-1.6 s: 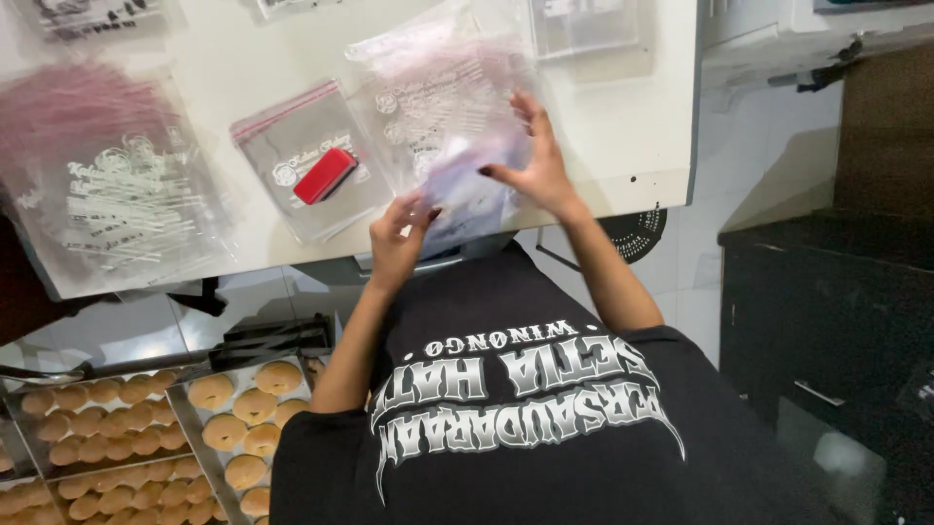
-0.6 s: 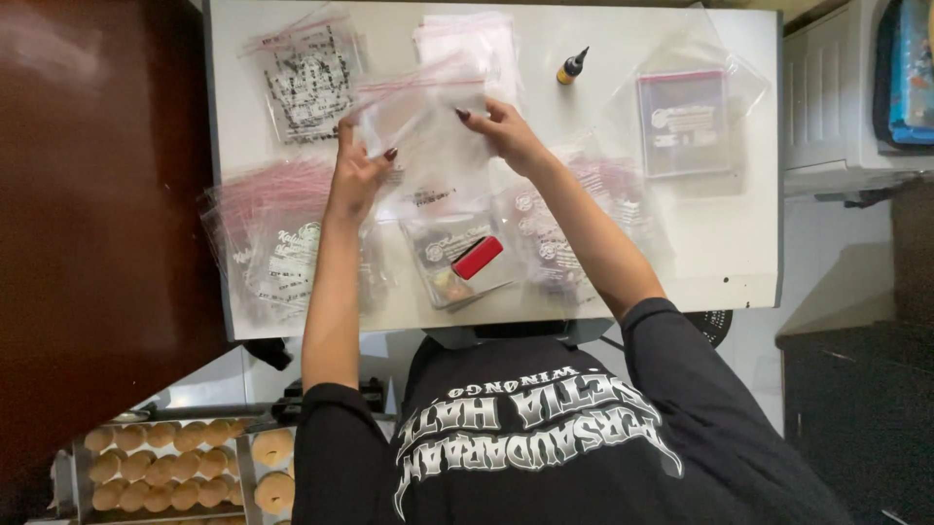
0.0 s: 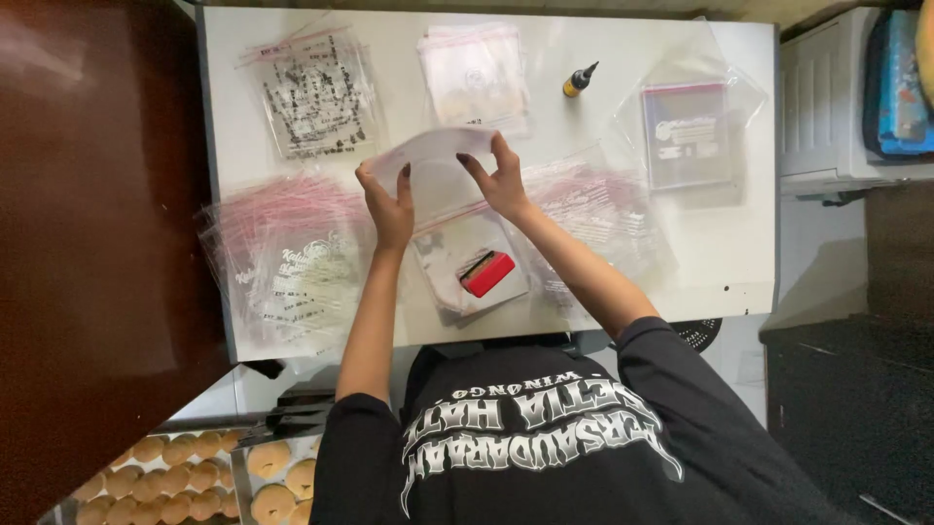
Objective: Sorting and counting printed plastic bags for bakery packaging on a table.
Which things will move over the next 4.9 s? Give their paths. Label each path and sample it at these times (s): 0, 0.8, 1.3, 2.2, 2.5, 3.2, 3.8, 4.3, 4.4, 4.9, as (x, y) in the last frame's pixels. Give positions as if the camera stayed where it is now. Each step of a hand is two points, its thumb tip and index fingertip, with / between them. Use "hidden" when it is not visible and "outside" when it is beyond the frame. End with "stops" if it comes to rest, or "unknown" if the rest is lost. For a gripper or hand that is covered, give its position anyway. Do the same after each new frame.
stack of small clear printed bags with pink strip: (435, 157) (433, 160) (425, 145) (394, 168) (390, 256) (405, 266) (431, 285) (471, 284) (469, 290) (463, 288)
left hand: (406, 167)/(382, 156) (396, 171)/(379, 159) (387, 168)/(379, 168) (367, 171)/(368, 154) (371, 199)/(379, 210) (396, 206)/(403, 217) (428, 235)/(436, 241) (461, 241)/(473, 243) (460, 237)/(473, 238) (472, 227)/(487, 236)
right hand: (462, 152)/(470, 137) (445, 177)/(483, 118) (465, 148)/(476, 122) (452, 204)/(457, 202) (418, 354)/(407, 302) (561, 230)/(588, 199) (610, 237)/(626, 194) (470, 359)/(495, 269) (491, 389)/(516, 281) (492, 346)/(500, 302)

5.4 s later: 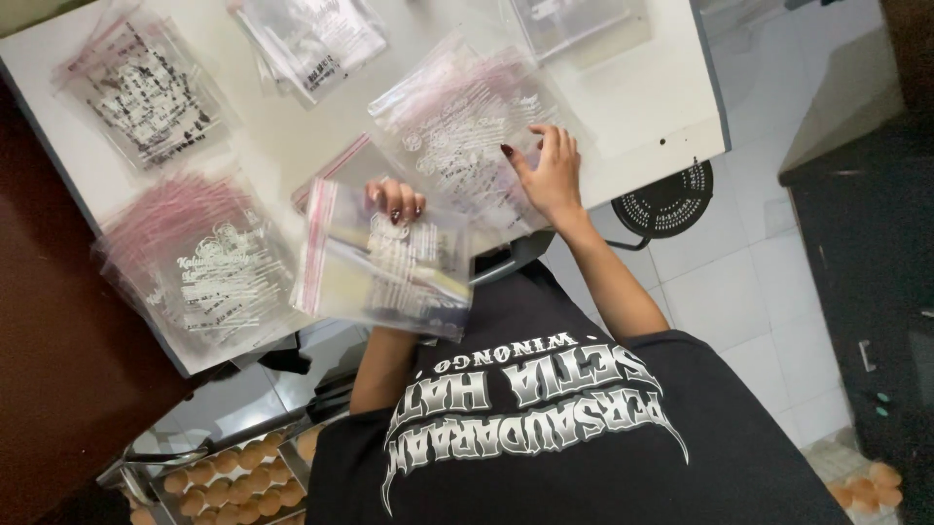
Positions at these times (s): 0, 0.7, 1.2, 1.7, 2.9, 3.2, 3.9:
stack of small clear printed bags with pink strip: (385, 262) (354, 282) (355, 285) (353, 285) (359, 273) (359, 267) (491, 161)
left hand: (357, 207)/(380, 200) (310, 228)/(329, 231) (310, 236)/(326, 235) (311, 236)/(326, 234) (342, 217)/(352, 214) (359, 204)/(368, 180) (436, 122)/(430, 131)
right hand: (506, 147)/(525, 125) (537, 113)/(535, 93) (458, 110)/(474, 104) (449, 125)/(465, 114) (418, 253)/(424, 259) (388, 283)/(377, 280) (519, 176)/(518, 173)

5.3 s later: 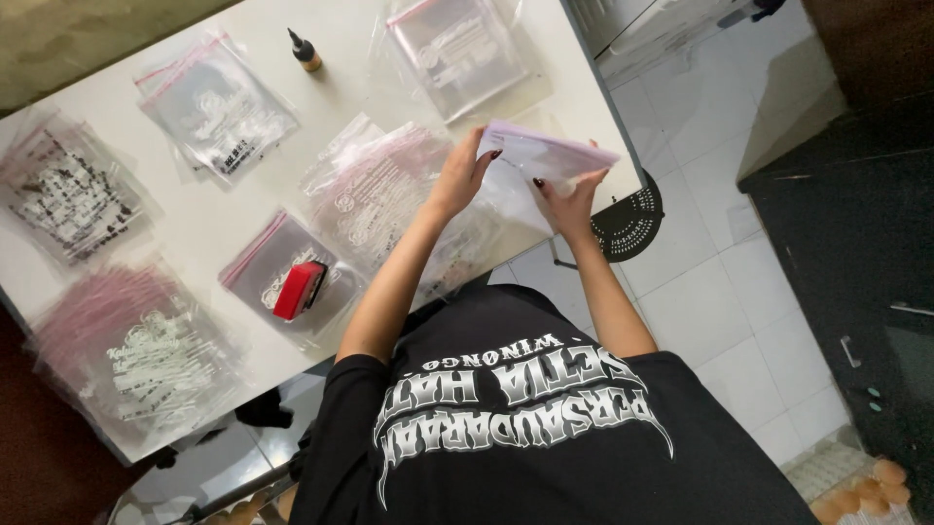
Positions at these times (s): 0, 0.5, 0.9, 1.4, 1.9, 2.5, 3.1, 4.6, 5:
stack of larger clear printed bags with pink strip: hidden hidden hidden hidden hidden (398, 231) (394, 241) (395, 263) (389, 263)
left hand: (490, 154)/(485, 129) (483, 151)/(483, 138) (491, 173)/(493, 171) (414, 230)/(405, 207) (398, 267)/(377, 241) (358, 262)/(337, 246) (348, 290)/(346, 268) (374, 284)/(378, 287) (363, 283)/(363, 276)
right hand: (536, 180)/(597, 145) (570, 177)/(574, 172) (586, 168)/(586, 162) (599, 154)/(605, 136) (390, 238)/(382, 180) (389, 234)/(385, 222) (379, 197)/(394, 154) (414, 238)/(413, 235) (402, 239)/(398, 233)

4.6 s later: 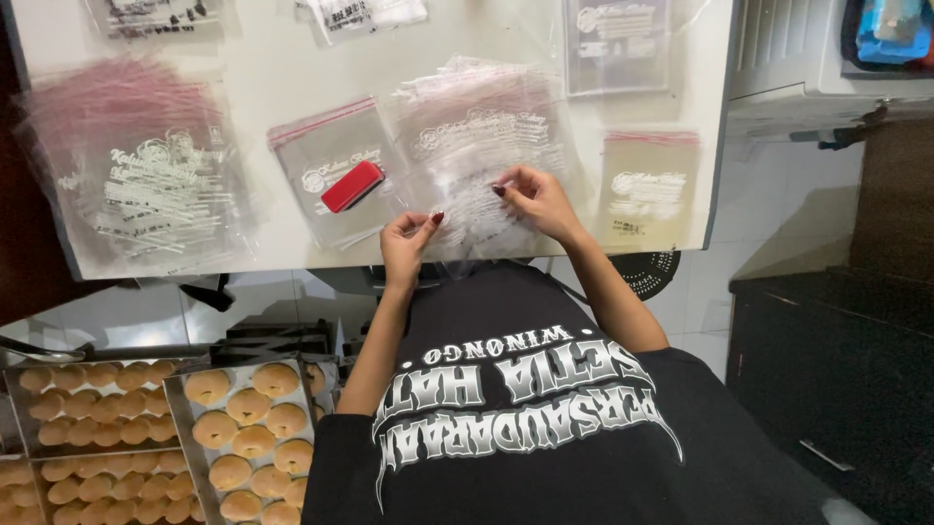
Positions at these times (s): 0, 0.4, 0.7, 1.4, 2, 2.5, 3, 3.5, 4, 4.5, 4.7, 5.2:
stack of larger clear printed bags with pink strip: (467, 207) (459, 204) (444, 199) (438, 204) (446, 214) (446, 214) (446, 217) (446, 219) (442, 215) (450, 205) (450, 207) (443, 204)
left hand: (436, 217)/(435, 223) (420, 211)/(419, 205) (411, 212)/(382, 189) (377, 235)/(367, 218) (397, 228)/(383, 211) (395, 233)/(380, 212) (398, 225)/(390, 206) (367, 225)/(377, 210) (409, 226)/(394, 207) (411, 227)/(397, 209) (410, 226)/(394, 207) (424, 223)/(410, 207)
right hand: (501, 191)/(498, 189) (491, 187)/(487, 180) (477, 190)/(471, 174) (522, 129)/(520, 103) (480, 136)/(528, 111) (505, 100)/(519, 86) (570, 133)/(558, 83) (507, 189)/(484, 152) (470, 199)/(478, 173) (490, 177)/(511, 125) (498, 178)/(496, 133) (538, 207)/(519, 142)

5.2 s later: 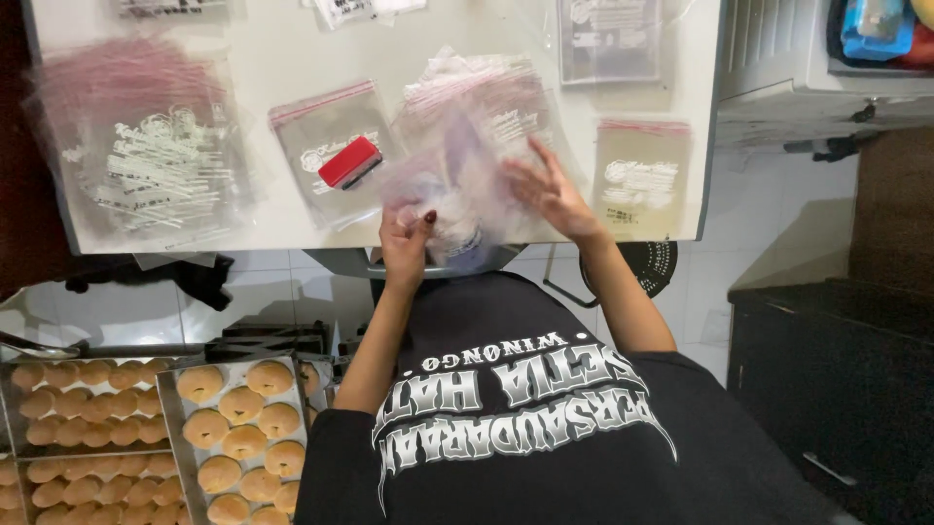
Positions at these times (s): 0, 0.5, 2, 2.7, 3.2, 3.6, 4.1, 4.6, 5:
stack of larger clear printed bags with pink strip: (452, 197) (480, 210) (456, 26) (455, 51) (452, 60) (451, 49) (448, 54) (445, 77) (445, 63)
left hand: (433, 216)/(418, 200) (452, 201)/(432, 173) (411, 43)/(400, 37) (417, 59)/(404, 35) (422, 68)/(405, 44) (421, 65)/(402, 39) (411, 64)/(401, 56) (425, 77)/(410, 62) (415, 72)/(405, 65)
right hand: (548, 200)/(529, 137) (542, 195)/(515, 190) (489, 61)/(496, 44) (489, 68)/(498, 39) (470, 81)/(496, 25) (479, 94)/(535, 16) (481, 75)/(512, 30) (447, 99)/(515, 16) (477, 79)/(486, 55)

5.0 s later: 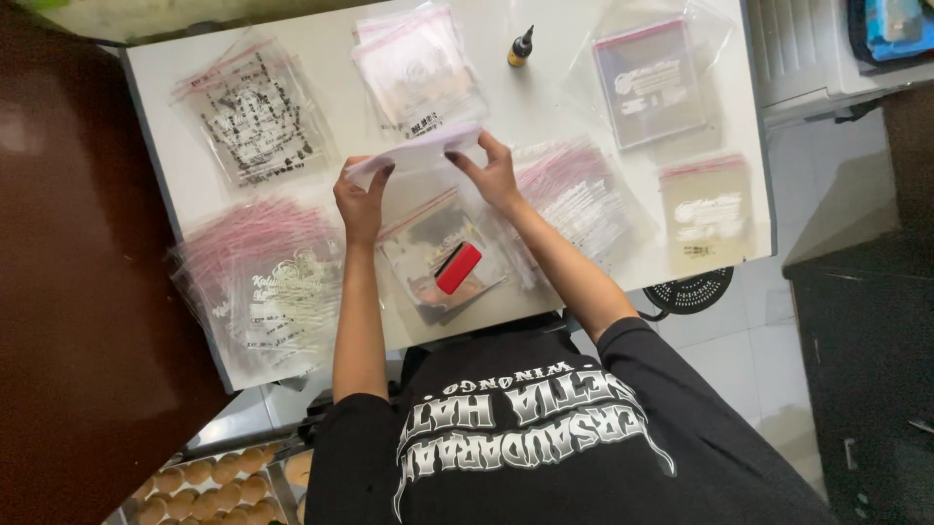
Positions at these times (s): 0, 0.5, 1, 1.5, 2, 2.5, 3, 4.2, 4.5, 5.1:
left hand: (391, 165)/(382, 162) (393, 182)/(329, 121) (364, 150)/(365, 136) (377, 167)/(374, 161) (378, 170)/(367, 166) (372, 171)/(363, 168) (359, 167)/(351, 173) (385, 176)/(382, 163) (390, 192)/(381, 182) (409, 191)/(397, 181)
right hand: (448, 158)/(451, 136) (461, 142)/(460, 139) (486, 157)/(470, 122) (457, 149)/(459, 139) (449, 169)/(504, 114) (433, 175)/(428, 122) (458, 140)/(450, 119) (477, 142)/(471, 122) (473, 170)/(479, 162) (451, 174)/(456, 152)

